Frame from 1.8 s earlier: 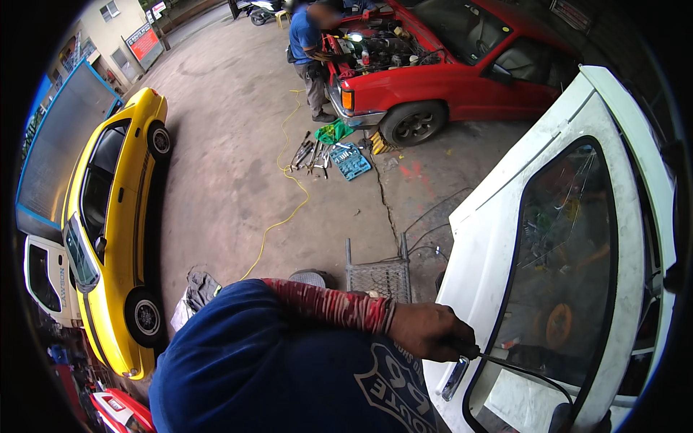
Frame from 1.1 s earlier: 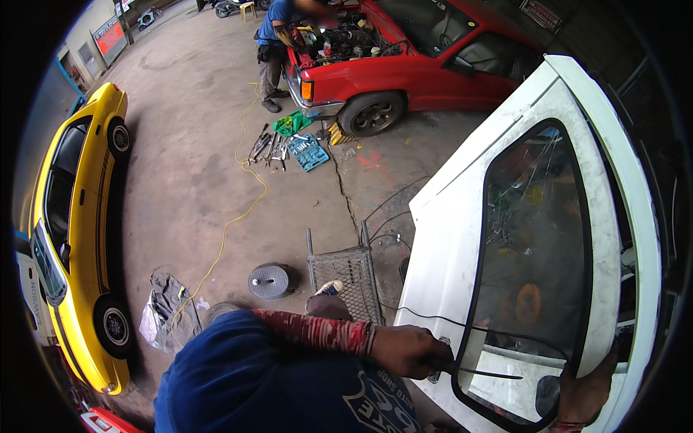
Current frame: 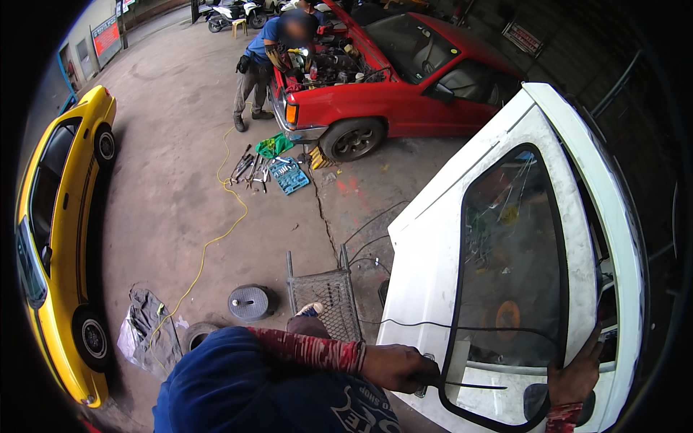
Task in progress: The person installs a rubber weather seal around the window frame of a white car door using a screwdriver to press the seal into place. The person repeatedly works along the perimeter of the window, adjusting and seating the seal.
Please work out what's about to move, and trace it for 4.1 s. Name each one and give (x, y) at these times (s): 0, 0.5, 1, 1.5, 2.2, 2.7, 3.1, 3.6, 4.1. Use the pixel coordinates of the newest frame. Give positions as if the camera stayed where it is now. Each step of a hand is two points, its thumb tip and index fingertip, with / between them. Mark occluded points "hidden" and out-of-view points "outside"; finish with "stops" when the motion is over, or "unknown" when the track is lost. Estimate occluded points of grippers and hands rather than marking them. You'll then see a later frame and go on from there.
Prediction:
black-handled flathead screwdriver: (449, 383) (480, 389) (504, 387) (503, 394) (498, 394) (492, 388) (493, 386) (500, 384) (504, 387)
thin black rubber seal strip: (466, 328) (506, 336) (510, 335) (509, 336) (518, 338) (521, 339) (515, 338) (510, 338) (468, 330)
left hand: (422, 388)/(440, 380) (445, 392)/(478, 377) (471, 391)/(508, 382) (481, 399)/(503, 387) (458, 394)/(499, 385) (451, 384)/(497, 380) (452, 383)/(496, 379) (458, 388)/(503, 380) (464, 406)/(506, 380)
right hand: (562, 361)/(604, 320) (566, 351)/(603, 325) (565, 353)/(598, 326) (566, 351)/(600, 329) (562, 358)/(601, 328) (561, 360)/(593, 337) (558, 355)/(592, 334) (558, 356)/(591, 336) (567, 357)/(598, 328)

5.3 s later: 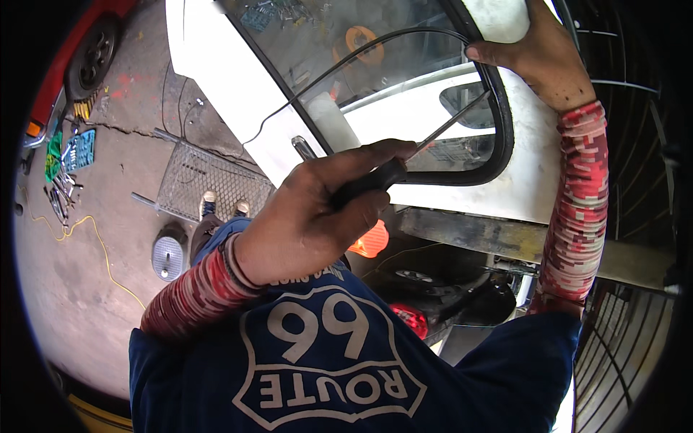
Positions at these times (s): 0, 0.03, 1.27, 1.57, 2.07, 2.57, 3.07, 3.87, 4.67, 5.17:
black-handled flathead screwdriver: (409, 157) (409, 157) (414, 197) (419, 186) (407, 180) (389, 175) (458, 62) (476, 91) (489, 69) (494, 76)
thin black rubber seal strip: (341, 64) (339, 64) (339, 123) (326, 126) (366, 109) (319, 127) (313, 104) (304, 67) hidden hidden
left hand: (369, 201)/(399, 148) (371, 202)/(402, 152) (398, 235)/(414, 190) (407, 221)/(421, 174) (381, 219)/(397, 171) (367, 229)/(378, 180) (445, 103)/(429, 75) (441, 88)/(456, 63) (447, 90)/(437, 66) (443, 75)/(450, 60)
right hand: (474, 52)/outside (473, 54)/outside (478, 116)/(515, 22) (487, 122)/(531, 53) (482, 115)/(524, 47) (490, 114)/(528, 46) (488, 105)/(531, 48) (482, 91)/(529, 57) (486, 109)/(529, 67) (475, 109)/(523, 66)

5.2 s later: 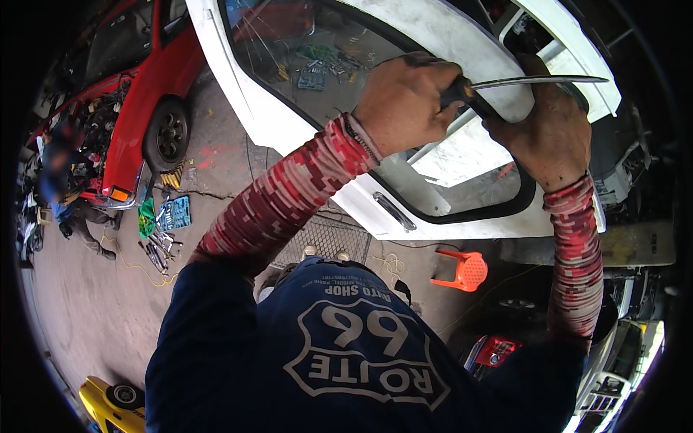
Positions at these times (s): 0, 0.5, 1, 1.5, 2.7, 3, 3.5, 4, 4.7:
black-handled flathead screwdriver: (498, 83) (479, 72) (480, 51) (492, 57) (461, 48) (482, 59) (453, 40) (447, 40) (344, 120)
thin black rubber seal strip: hidden hidden (320, 175) (359, 131) (341, 115) (336, 111) hidden hidden (379, 99)
left hand: (458, 103)/(457, 88) (457, 97)/(445, 75) (465, 99)/(440, 71) (464, 98)/(451, 76) (457, 85)/(440, 67) (449, 87)/(436, 73) (444, 79)/(416, 49) (446, 74)/(422, 60) (359, 156)/(338, 142)
right hand: (499, 121)/(521, 58) (499, 117)/(524, 54) (502, 108)/(534, 54) (499, 96)/(537, 59) (492, 81)/(525, 44) (488, 94)/(523, 49) (480, 95)/(514, 49) (473, 93)/(514, 54) (462, 79)/(485, 37)

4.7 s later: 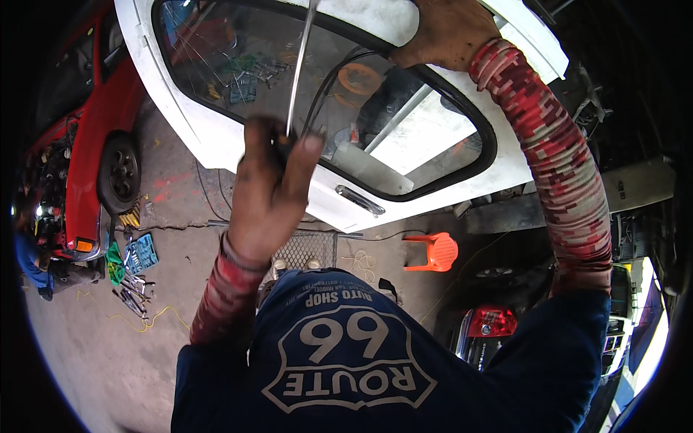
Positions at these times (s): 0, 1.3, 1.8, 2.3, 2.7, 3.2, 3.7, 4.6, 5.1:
black-handled flathead screwdriver: (291, 114) (391, 165) (397, 171) (390, 165) (392, 162) (396, 159) (403, 164) (407, 185) (410, 169)
thin black rubber seal strip: (323, 90) (307, 121) (317, 104) (317, 103) (316, 101) (320, 103) (320, 104) (314, 111) (310, 114)
left hand: (312, 145)/(288, 137) (376, 217)/(380, 168) (381, 213)/(391, 167) (369, 207)/(381, 161) (368, 207)/(383, 159) (371, 201)/(392, 153) (386, 206)/(396, 162) (388, 216)/(403, 186) (396, 210)/(408, 165)
right hand: (402, 57)/(420, 15) (392, 51)/(391, 20) (392, 52)/(396, 22) (396, 54)/(398, 18) (397, 55)/(401, 21) (401, 56)/(429, 25) (399, 55)/(420, 24) (399, 50)/(397, 13) (391, 56)/outside

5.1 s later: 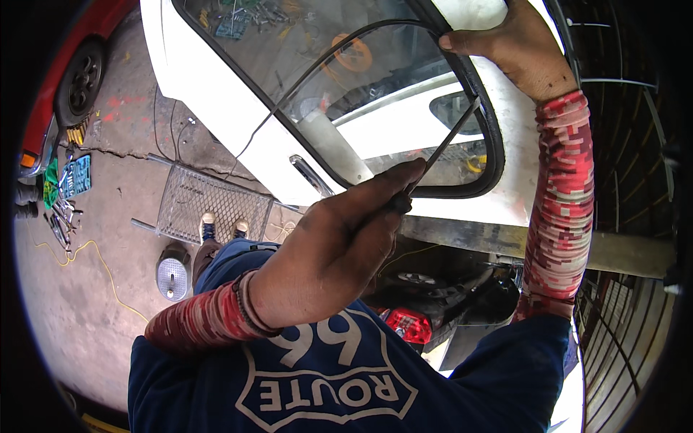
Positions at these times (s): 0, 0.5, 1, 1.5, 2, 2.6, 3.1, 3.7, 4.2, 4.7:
black-handled flathead screwdriver: (417, 181) (432, 192) (434, 192) (404, 196) (395, 185) (398, 164) (418, 169) (425, 173) (431, 162) (423, 153)
thin black rubber seal strip: (312, 67) (315, 73) (347, 79) (331, 91) (318, 99) (315, 112) (338, 131) (349, 140) (342, 130) (335, 129)
left hand: (386, 225)/(412, 173) (405, 243)/(424, 190) (405, 250)/(424, 191) (396, 242)/(400, 194) (392, 222)/(391, 178) (392, 216)/(389, 171) (415, 217)/(407, 172) (421, 225)/(404, 177) (431, 214)/(415, 162) (427, 196)/(410, 155)
right hand: (447, 46)/outside (455, 59)/outside (457, 67)/outside (468, 86)/(420, 52) (439, 76)/(394, 51) (444, 73)/(383, 54) (458, 91)/(397, 69) (456, 102)/(405, 76) (448, 90)/(404, 69) (432, 89)/(402, 62)

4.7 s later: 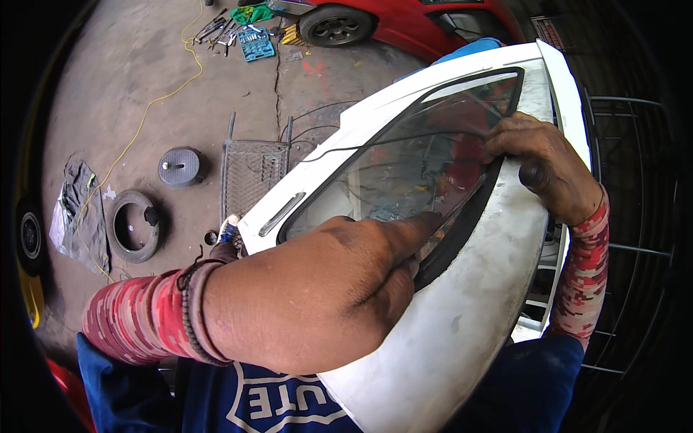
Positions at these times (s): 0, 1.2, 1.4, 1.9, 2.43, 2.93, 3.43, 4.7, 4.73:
black-handled flathead screwdriver: (444, 223) (452, 218) (441, 238) (436, 221) (459, 222) (468, 206) (465, 210) (517, 144) (519, 144)
thin black rubber seal strip: (395, 139) (403, 144) (399, 154) (395, 144) (390, 140) (390, 139) (395, 132) (521, 176) (522, 175)
left hand: (395, 272)/(425, 229) (391, 281)/(428, 223) (372, 290)/(414, 238) (352, 274)/(410, 224) (410, 279)/(446, 213) (408, 289)/(436, 217) (435, 262)/(455, 225) (509, 168)/(504, 159) (511, 168)/(508, 158)
right hand: (507, 176)/(496, 160) (513, 127)/(496, 141) (521, 139)/(502, 163) (534, 154)/(503, 154) (543, 156)/(502, 163) (539, 155)/(510, 150) (531, 144)/(512, 148) (531, 214)/(572, 157) (531, 216)/(571, 157)

